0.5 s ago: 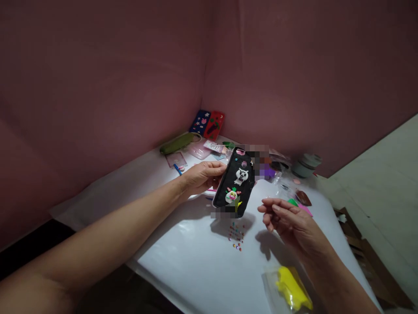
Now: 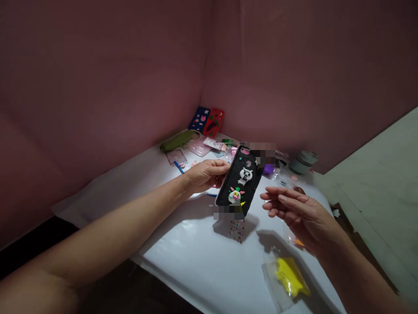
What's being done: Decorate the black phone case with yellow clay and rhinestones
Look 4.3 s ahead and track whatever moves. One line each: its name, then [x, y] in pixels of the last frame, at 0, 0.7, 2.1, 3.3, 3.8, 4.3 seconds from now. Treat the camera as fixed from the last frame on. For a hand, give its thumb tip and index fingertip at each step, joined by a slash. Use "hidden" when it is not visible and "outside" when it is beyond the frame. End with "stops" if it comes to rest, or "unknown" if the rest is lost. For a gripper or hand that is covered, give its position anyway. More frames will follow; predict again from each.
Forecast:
black decorated phone case: [240, 181] [239, 179] [243, 114] hidden hidden [225, 124]
left hand: [234, 166]/[233, 172] [233, 166]/[234, 171] [234, 189]/[238, 194] [233, 193]/[239, 196] stops
right hand: [278, 195]/[269, 190] [253, 178]/[246, 176] [246, 113]/[245, 111] unknown

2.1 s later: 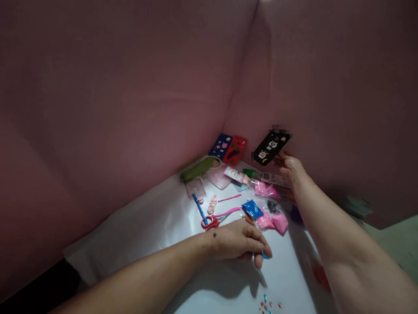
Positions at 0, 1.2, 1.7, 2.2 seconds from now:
black decorated phone case: [271, 147] hidden hidden [251, 156]

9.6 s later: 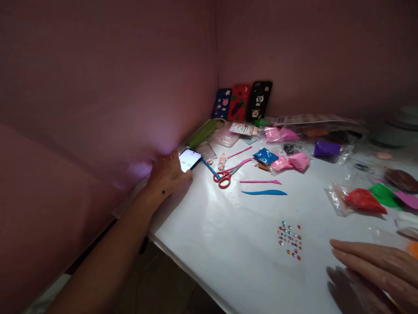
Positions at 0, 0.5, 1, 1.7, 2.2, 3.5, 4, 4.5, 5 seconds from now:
black smartphone: [184, 164] [180, 170] stops
rhinestone sticker sheet: [290, 240] [290, 240] [290, 240] [294, 238] [302, 219] [235, 150] stops
clear phone case: [225, 135] [225, 135] [225, 135] [225, 135] [225, 135] [225, 135] [227, 134] [232, 127] [234, 117]
left hand: [188, 171]/[180, 158] [184, 164]/[174, 147] [228, 195]/[228, 188] [283, 251]/[285, 215] [276, 213]/[281, 219] [224, 134]/[220, 130] [232, 134]/[226, 128] [230, 127]/[220, 125] [228, 119]/[222, 115]

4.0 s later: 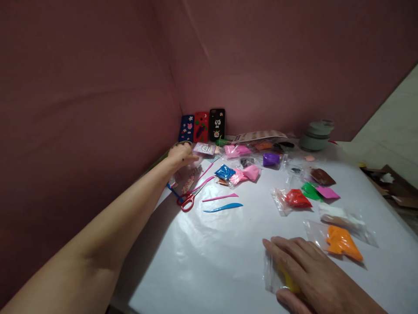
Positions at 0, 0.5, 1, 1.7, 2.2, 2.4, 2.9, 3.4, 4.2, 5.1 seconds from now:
clear phone case: [193, 157] [196, 150] [195, 142] [191, 135] [233, 235] [246, 264] [256, 267] [244, 265] [245, 257] [246, 262]
blue plastic sculpting knife: [223, 208] [223, 208] [223, 208] [223, 208] [223, 208] [223, 208] [228, 207] [213, 197] [208, 201] [208, 201]
pink plastic sculpting tool: [221, 198] [221, 198] [221, 198] [221, 198] [221, 198] [221, 198] [228, 198] [213, 195] [198, 217] [198, 217]
left hand: [195, 156]/[190, 152] [193, 151]/[184, 150] [189, 144]/[184, 141] [182, 137]/[176, 135] [201, 226]/[199, 194] [242, 310]/[233, 246] [225, 207]/[223, 202] [208, 202]/[212, 204] [236, 239]/[236, 211] [230, 244]/[235, 251]
right hand: [289, 280]/[267, 246] [285, 277]/[265, 244] [284, 280]/[265, 247] [285, 278]/[265, 246] [291, 261]/[278, 235] [294, 258]/[288, 235] [270, 311]/[254, 256] outside/[245, 271] [269, 307]/[250, 259] [271, 309]/[254, 279]

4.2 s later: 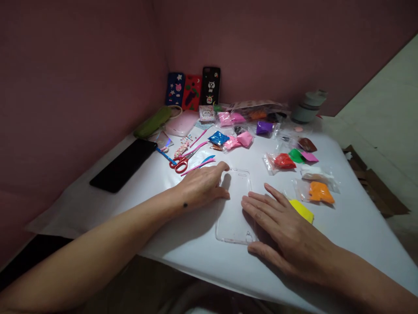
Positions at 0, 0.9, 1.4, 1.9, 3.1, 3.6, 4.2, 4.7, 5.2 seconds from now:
clear phone case: [235, 207] [237, 208] [237, 209] [263, 188] [244, 209] hidden hidden outside [141, 313]
left hand: [228, 194]/[228, 172] [223, 197]/[227, 202] [218, 201]/[222, 209] [232, 194]/[239, 181] [236, 195]/[236, 199] outside unknown
right hand: [254, 237]/[241, 207] [256, 238]/[244, 220] [256, 238]/[243, 222] unknown

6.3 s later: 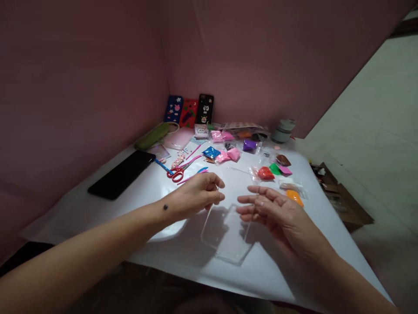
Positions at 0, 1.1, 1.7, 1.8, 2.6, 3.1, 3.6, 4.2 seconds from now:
clear phone case: [230, 218] [231, 197] [233, 191] stops
bag of yellow clay: hidden [273, 214] [265, 218] [265, 218] [260, 225] [255, 229] [253, 212] [246, 212]
left hand: [226, 195]/[225, 190] [237, 196]/[243, 186] [246, 207]/[243, 211] [246, 208]/[243, 212] [244, 208]/[240, 212] [250, 213]/[240, 216] [243, 193]/[235, 201] [243, 191]/[236, 200]
right hand: [255, 194]/[249, 189] [263, 200]/[245, 200] [258, 198]/[257, 212] [257, 199]/[256, 212] [254, 199]/[256, 212] [245, 210]/[248, 217] [251, 200]/[242, 207] [244, 210]/[237, 222]

